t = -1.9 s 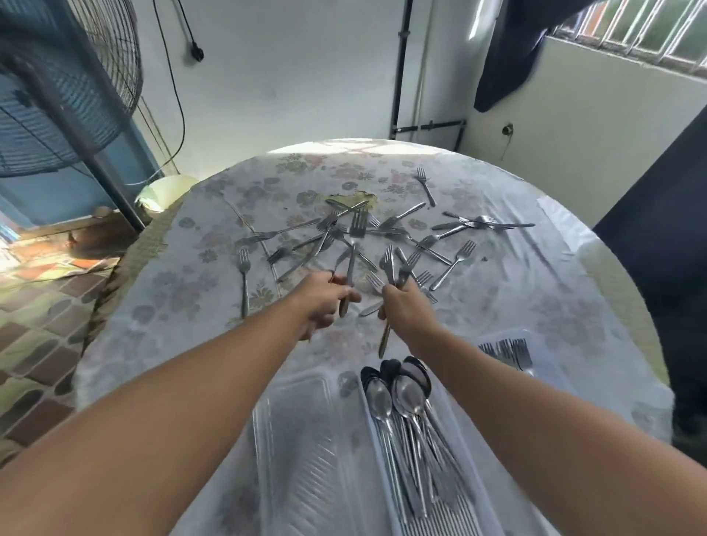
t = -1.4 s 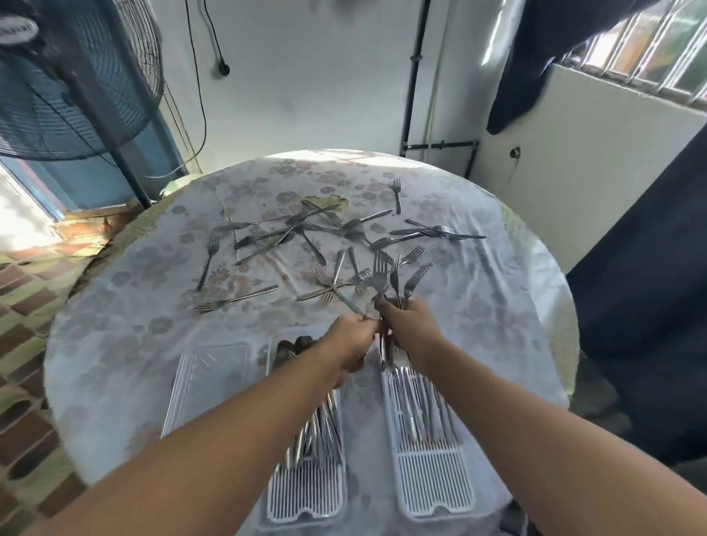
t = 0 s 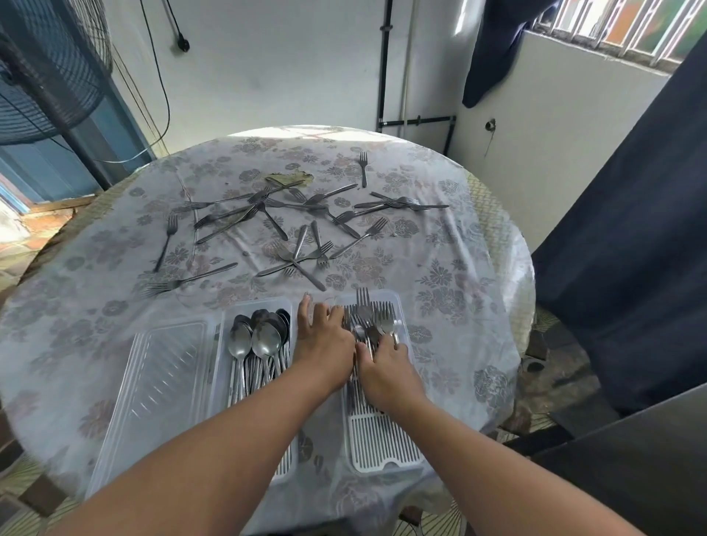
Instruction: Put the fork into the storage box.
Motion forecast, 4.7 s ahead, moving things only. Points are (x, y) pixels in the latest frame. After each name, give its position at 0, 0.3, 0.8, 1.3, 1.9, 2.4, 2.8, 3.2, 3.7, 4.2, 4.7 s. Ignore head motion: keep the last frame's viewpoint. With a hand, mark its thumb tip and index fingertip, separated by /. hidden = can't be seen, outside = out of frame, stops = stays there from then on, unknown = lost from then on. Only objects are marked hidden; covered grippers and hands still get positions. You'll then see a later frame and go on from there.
left hand: (353, 343)/(346, 345) (367, 346)/(357, 334) (359, 349)/(364, 336) (375, 322)/(369, 324) (358, 327)/(364, 316) (366, 315)/(362, 312) (368, 330)/(360, 330) (363, 342)/(362, 328) (356, 345)/(354, 334) (362, 343)/(366, 322) (374, 350)/(363, 309)
right hand: (361, 344)/(376, 346) (371, 353)/(381, 330) (378, 361)/(372, 342) (373, 363)/(382, 330) (377, 360)/(382, 321) (361, 347)/(380, 318) (369, 351)/(371, 344) (363, 356)/(371, 321) (364, 355)/(371, 325) (372, 336)/(377, 303) (375, 351)/(372, 319)

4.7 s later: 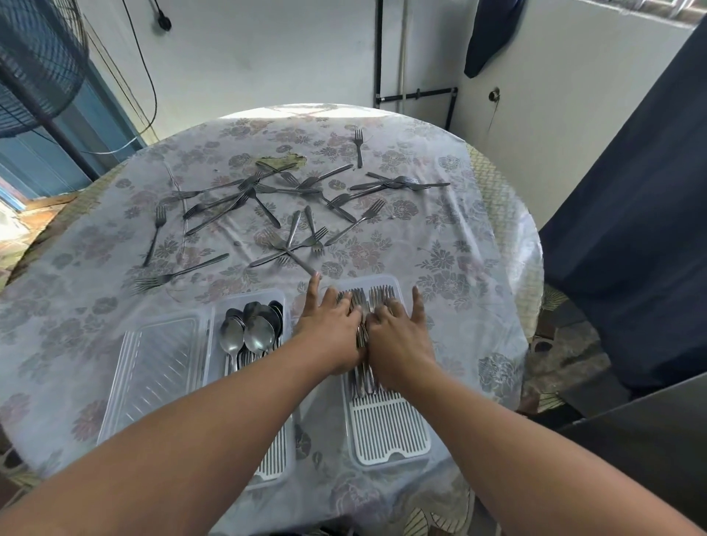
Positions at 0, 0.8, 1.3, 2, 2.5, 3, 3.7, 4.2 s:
metal fork: (155, 234) (155, 234) (155, 234) (155, 234) (155, 234) (155, 234) (151, 230) (180, 234)
metal fork: (184, 271) (184, 271) (184, 271) (184, 271) (184, 271) (184, 271) (183, 275) (201, 241)
left hand: (372, 340)/(359, 297) (367, 358)/(354, 323) (365, 344)/(349, 320) (354, 318)/(353, 300) (276, 260)/(280, 265) (172, 262)/(170, 269) (151, 242)/(142, 248) (152, 237)/(160, 239)
right hand: (373, 341)/(370, 308) (359, 342)/(363, 294) (362, 338)/(354, 306) (362, 321)/(356, 289) (302, 265)/(307, 256) (187, 258)/(196, 253) (177, 271)/(180, 269) (186, 236)/(197, 243)

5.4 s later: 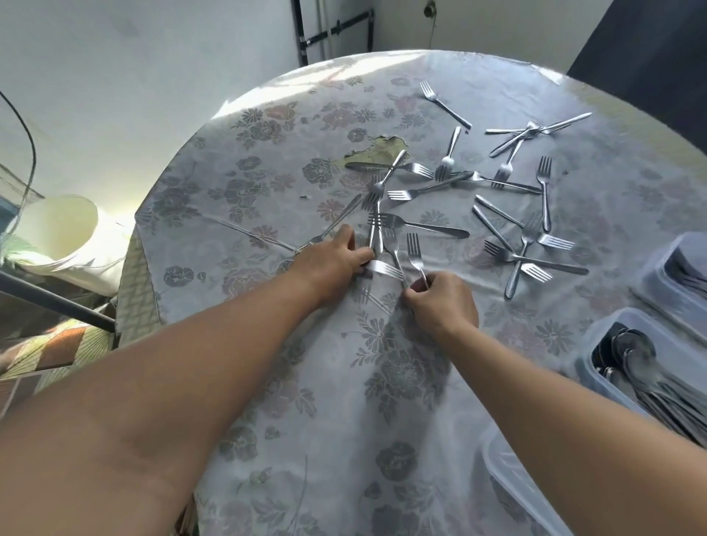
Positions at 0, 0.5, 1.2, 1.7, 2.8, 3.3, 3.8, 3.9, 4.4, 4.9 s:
metal fork: hidden hidden (355, 247) (437, 292) (670, 295) (695, 305) (695, 313) hidden hidden hidden
metal fork: (425, 282) (429, 289) (435, 299) (505, 277) outside outside outside hidden hidden hidden
metal fork: (356, 261) (371, 292) (370, 242) (452, 302) (696, 300) outside outside hidden hidden hidden
metal fork: (400, 271) (406, 280) (439, 305) (503, 279) outside outside outside hidden hidden hidden
left hand: (356, 270)/(370, 254) (373, 293)/(378, 286) (369, 251)/(378, 259) (453, 289)/(465, 286) outside outside/(697, 274) outside/(694, 268) outside/(693, 270) outside/(664, 303) outside/(676, 266)
right hand: (406, 292)/(411, 300) (417, 298)/(425, 308) (431, 320)/(432, 323) (499, 295)/(498, 302) outside outside outside outside outside/(686, 298) outside/(700, 276)

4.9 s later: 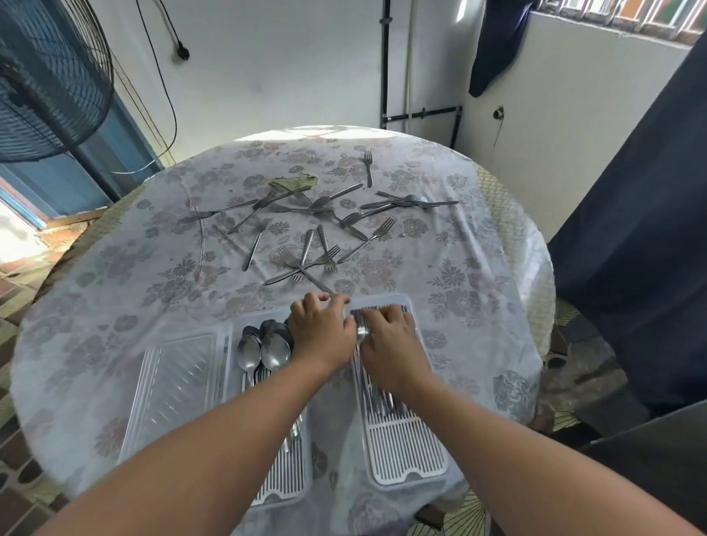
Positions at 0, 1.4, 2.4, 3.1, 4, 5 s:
metal fork: (255, 245) (255, 245) (255, 246) (264, 245) (295, 251) (367, 359)
metal fork: (312, 279) (305, 276) hidden (299, 252) (319, 242) (394, 363)
metal fork: (303, 269) (306, 268) hidden (250, 247) (297, 256) (369, 362)
metal fork: (304, 256) (304, 256) (297, 272) (304, 256) (319, 244) (399, 362)
left hand: (348, 313)/(346, 298) (280, 277)/(277, 272) (231, 261)/(238, 259) (253, 255)/(246, 256) (283, 244)/(290, 261) (367, 357)/(373, 323)
right hand: (370, 339)/(362, 315) (309, 283)/(314, 282) (299, 263)/(291, 258) (298, 248)/(302, 254) (307, 235)/(301, 251) (385, 356)/(388, 344)

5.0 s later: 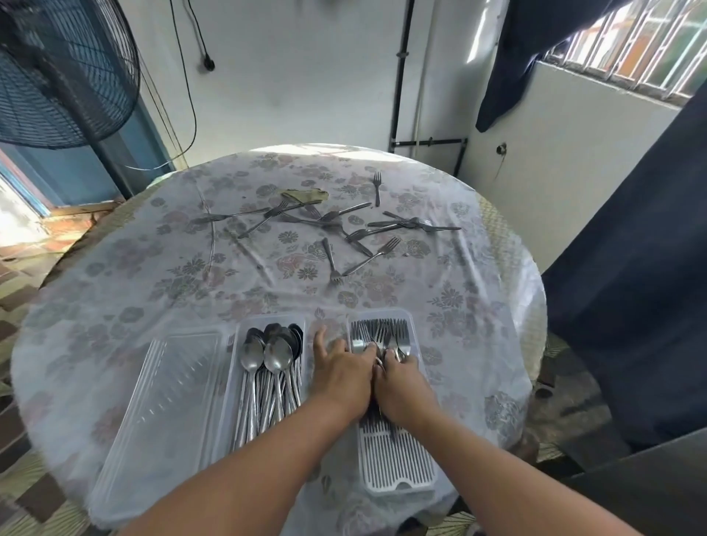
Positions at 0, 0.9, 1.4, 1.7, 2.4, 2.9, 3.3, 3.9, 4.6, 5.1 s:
metal fork: (331, 261) (331, 261) (331, 261) (331, 261) (331, 261) (331, 261) (331, 261) (331, 261) (344, 271) (358, 288)
metal fork: (372, 256) (372, 256) (372, 256) (372, 256) (372, 256) (372, 256) (372, 256) (372, 256) (383, 255) (397, 253)
left hand: (367, 367)/(375, 335) (366, 382)/(366, 355) (367, 377)/(373, 338) (362, 369)/(368, 339) (372, 359)/(369, 338) (366, 298)/(370, 296) (381, 274)/(383, 276) (373, 256)/(374, 261) (346, 266)/(351, 264) (349, 281)/(354, 274)
right hand: (384, 368)/(386, 357) (379, 364)/(381, 356) (397, 364)/(383, 323) (387, 362)/(383, 347) (395, 358)/(369, 322) (384, 308)/(386, 289) (394, 274)/(391, 266) (384, 255)/(382, 250) (375, 261)/(370, 256) (398, 260)/(400, 249)

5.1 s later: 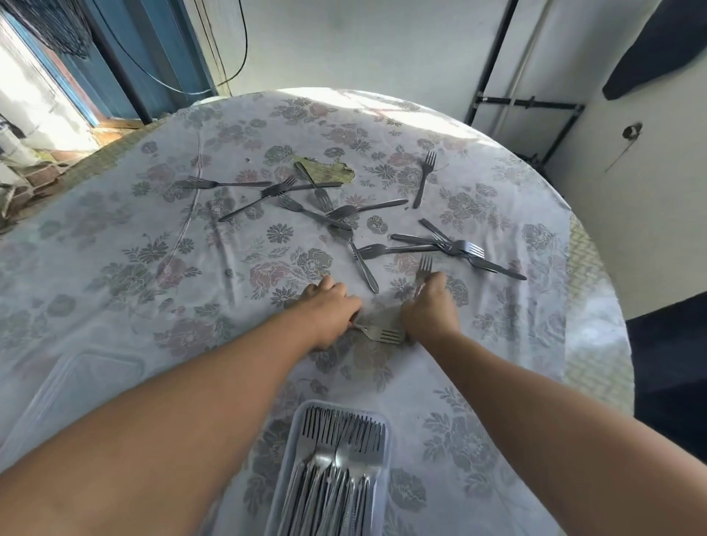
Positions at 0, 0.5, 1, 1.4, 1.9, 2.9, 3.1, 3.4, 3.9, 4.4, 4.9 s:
metal fork: (353, 325) (348, 268) (358, 259) (367, 270) (353, 261) (314, 395) (312, 432) (308, 444) (311, 489) hidden hidden
metal fork: (419, 293) (429, 280) (467, 260) (453, 271) (425, 286) (376, 377) (372, 409) (359, 440) (337, 484) (335, 514) hidden
metal fork: (359, 261) (359, 261) (360, 253) (370, 266) (359, 252) (315, 404) (317, 442) (308, 456) (305, 514) hidden hidden
metal fork: (488, 265) (488, 265) (487, 270) (457, 272) (430, 290) (377, 393) (378, 426) (371, 465) (336, 508) outside hidden
left hand: (339, 321)/(348, 314) (351, 267)/(355, 279) (370, 281)/(357, 273) (367, 270)/(356, 273) (349, 274)/(350, 271) (323, 400)/(332, 409) (313, 446)/(333, 448) (318, 458)/(327, 462) (321, 473)/(296, 496) (329, 477)/(307, 426) (318, 530)/(320, 440)
right hand: (417, 306)/(426, 289) (429, 289)/(429, 291) (490, 277)/(491, 268) (469, 283)/(466, 283) (427, 295)/(434, 290) (336, 391)/(328, 409) (330, 425)/(319, 434) (342, 471)/(342, 502) (334, 498)/(328, 516) (331, 501)/(327, 504) (323, 501)/(355, 462)

